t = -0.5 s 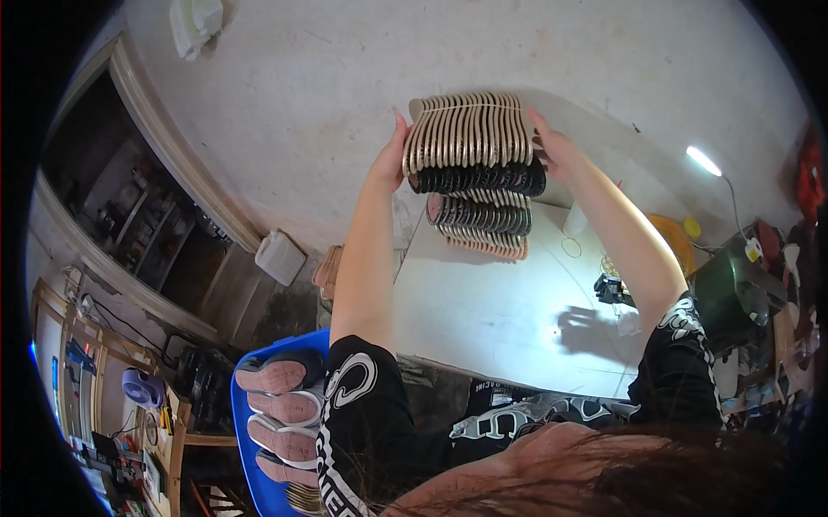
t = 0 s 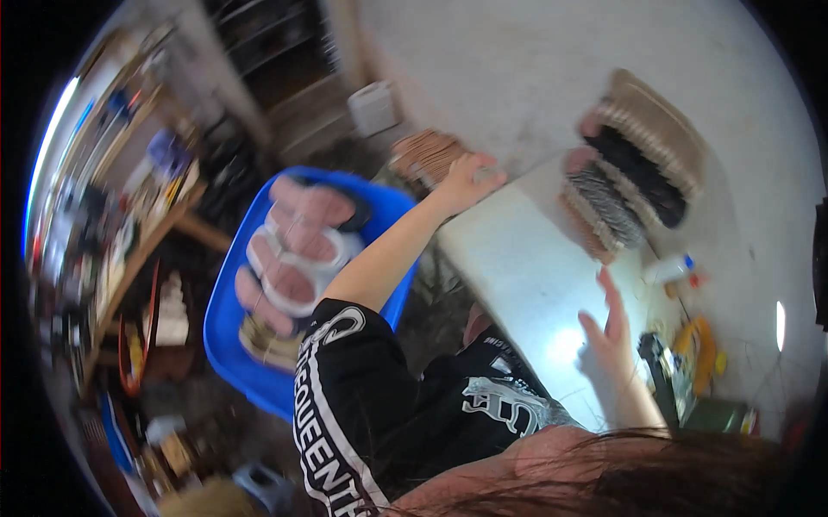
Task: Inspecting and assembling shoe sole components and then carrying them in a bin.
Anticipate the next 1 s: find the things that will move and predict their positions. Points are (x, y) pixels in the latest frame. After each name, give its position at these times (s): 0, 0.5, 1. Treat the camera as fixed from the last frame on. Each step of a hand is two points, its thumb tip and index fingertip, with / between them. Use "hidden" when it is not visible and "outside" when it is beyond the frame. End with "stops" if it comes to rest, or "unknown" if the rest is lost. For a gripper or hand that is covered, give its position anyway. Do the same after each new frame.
bundle of olive-yellow shoe soles: (268, 345) (290, 344) (294, 336)
left hand: (493, 164)/(486, 160) (262, 332)/(257, 346) (259, 313)/(259, 329)
right hand: (583, 314)/(604, 276) (494, 331)/(484, 323) (504, 341)/(493, 340)

